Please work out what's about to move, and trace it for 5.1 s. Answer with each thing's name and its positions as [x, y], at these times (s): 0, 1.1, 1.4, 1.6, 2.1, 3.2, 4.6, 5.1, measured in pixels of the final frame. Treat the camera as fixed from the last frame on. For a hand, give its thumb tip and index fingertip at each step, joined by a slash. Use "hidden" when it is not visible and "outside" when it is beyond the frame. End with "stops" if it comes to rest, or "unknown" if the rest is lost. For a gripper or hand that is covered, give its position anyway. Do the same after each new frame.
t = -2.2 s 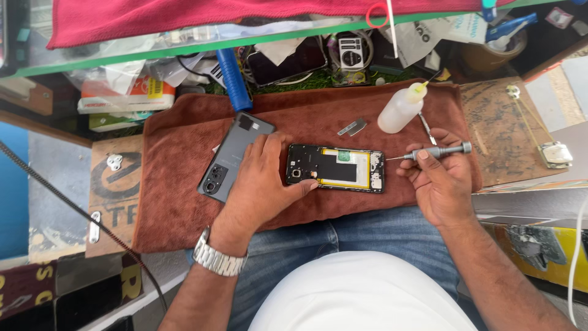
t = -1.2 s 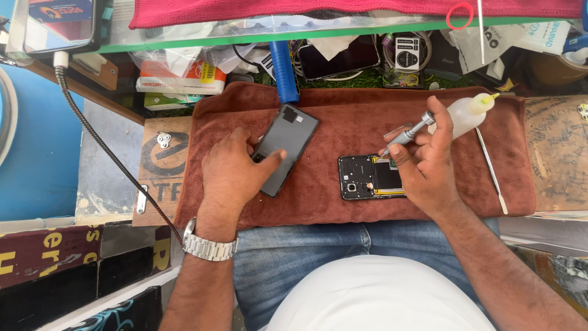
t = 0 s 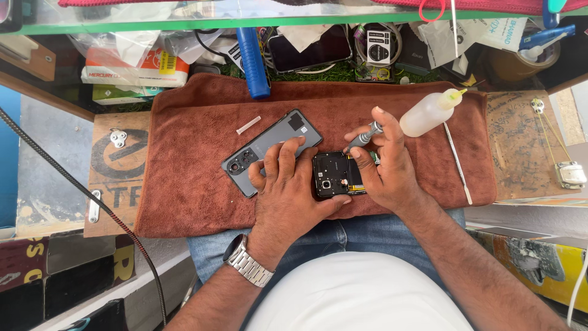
silver precision screwdriver: [363, 139] [353, 143] [354, 144] [355, 141] [355, 141] [353, 139] [368, 123] [339, 147]
grey phone back cover: [271, 153] [293, 142] [298, 140] [300, 140] [305, 139] [301, 136] [305, 136] [300, 136]
left hand: [349, 207]/[314, 155] [291, 173]/[265, 116] [291, 159]/[280, 113] [290, 160]/[275, 115] [299, 170]/[287, 121] [297, 164]/[283, 120] [296, 163]/[294, 140] [294, 161]/[290, 139]
right hand: [353, 153]/[375, 112] [340, 153]/[353, 122] [338, 151]/[356, 121] [344, 156]/[360, 120] [348, 151]/[361, 115] [339, 148]/[354, 133] [357, 132]/[357, 96] [348, 164]/[348, 154]

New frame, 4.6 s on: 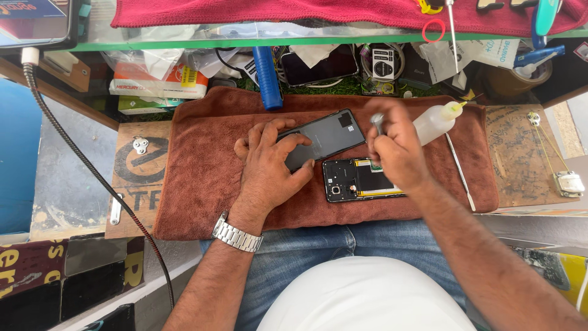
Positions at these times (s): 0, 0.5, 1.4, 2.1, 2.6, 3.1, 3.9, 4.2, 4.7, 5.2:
silver precision screwdriver: [378, 129] [348, 153] [349, 131] [366, 138] [347, 143] hidden hidden [340, 146] [344, 145] [347, 145]
right hand: [367, 137]/[367, 104] [358, 169]/[357, 160] [342, 138]/[346, 138] [354, 143]/[382, 103] [341, 150]/[354, 143] [333, 161]/[319, 143] [331, 152]/[329, 141] [335, 155]/[329, 139] [335, 151]/[337, 140] [334, 153]/[337, 141]

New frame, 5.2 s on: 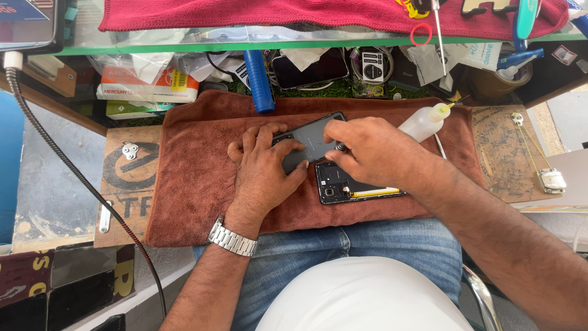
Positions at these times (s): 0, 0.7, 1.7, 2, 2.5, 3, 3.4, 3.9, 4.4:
silver precision screwdriver: [341, 147] [360, 154] [331, 155] [323, 155] [326, 152] [350, 137] [345, 146] [329, 142] [319, 152]
right hand: [329, 156]/[331, 144] [348, 143]/[349, 130] [336, 171]/[335, 166] [333, 173]/[332, 161] [329, 171]/[332, 162] [357, 93]/[351, 112] [333, 149]/[347, 138] [316, 149]/[321, 138] [311, 160]/[299, 137]

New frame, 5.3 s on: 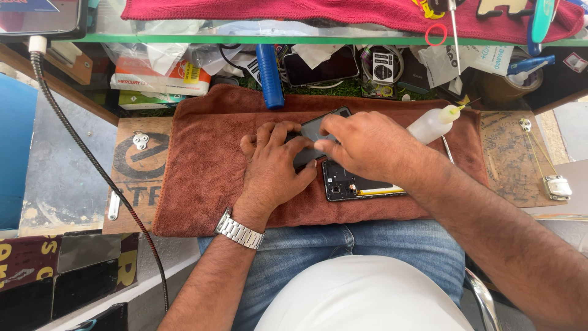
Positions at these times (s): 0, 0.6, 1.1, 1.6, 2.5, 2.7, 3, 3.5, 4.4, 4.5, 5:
silver precision screwdriver: [331, 144] [331, 142] [337, 146] [345, 142] [352, 160] [350, 162] hidden hidden [349, 163] stops
left hand: [310, 170]/[307, 147] [312, 170]/[310, 149] [311, 170]/[309, 148] [319, 170]/[316, 162] [309, 153]/[306, 146] [309, 154]/[306, 147] [309, 154]/[307, 146] [308, 154]/[305, 147] [302, 150]/[310, 137] [318, 168]/[323, 156] [329, 182]/[332, 171]
right hand: [324, 147]/[334, 137] [324, 150]/[326, 138] [327, 157]/[323, 140] [338, 151]/[331, 131] [345, 171]/[343, 159] [345, 171]/[338, 161] [334, 180]/[333, 172] [335, 176]/[315, 156] [342, 170]/[350, 154] [347, 175]/[340, 157] [344, 172]/[342, 159]

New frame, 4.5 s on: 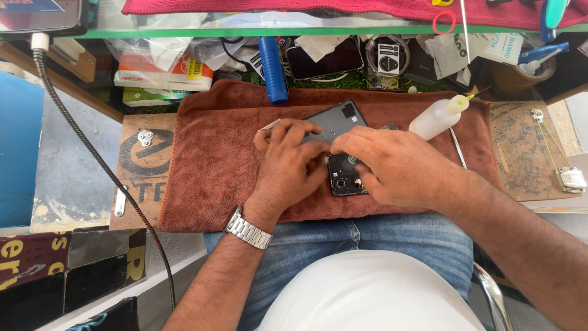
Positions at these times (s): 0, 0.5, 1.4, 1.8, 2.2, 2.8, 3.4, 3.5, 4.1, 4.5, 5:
silver precision screwdriver: [352, 159] [354, 157] [380, 156] [372, 161] [371, 157] [376, 158] [376, 157] [379, 155] [360, 160] [355, 160] hidden
left hand: [321, 164]/[326, 152] [332, 178]/[335, 167] [320, 151]/[317, 138] [338, 175]/[329, 162] [337, 174]/[328, 160] [339, 175]/[330, 162] [339, 174]/[330, 162] [338, 174]/[330, 163] [319, 148]/[315, 143] stops
right hand: [351, 170]/[343, 153] [347, 168]/[345, 154] [372, 166]/[374, 154] [365, 175]/[360, 149] [367, 164]/[363, 151] [372, 169]/[361, 147] [366, 168]/[365, 148] [367, 166]/[365, 149] [350, 166]/[352, 156] [343, 169]/[346, 156] [339, 181]/[333, 166]

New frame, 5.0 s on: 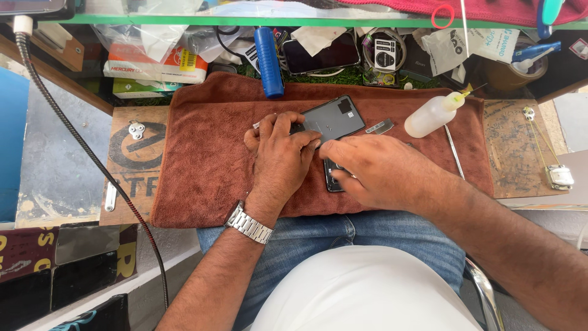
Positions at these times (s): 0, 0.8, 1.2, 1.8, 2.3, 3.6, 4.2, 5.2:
silver precision screwdriver: hidden hidden [343, 161] [361, 140] [367, 151] hidden hidden [352, 160]
left hand: [316, 145]/[318, 139] [318, 147]/[316, 134] [322, 144]/[313, 140] [312, 164]/[324, 154] [310, 141]/[309, 135] [323, 181]/[316, 179] [317, 167]/[313, 163] [250, 108]/[242, 125]
right hand: [338, 175]/[332, 160] [338, 172]/[331, 162] [337, 174]/[335, 151] [349, 148]/[352, 131] [359, 157]/[361, 148] [340, 167]/[341, 154] [341, 162]/[339, 149] [345, 171]/[336, 143]

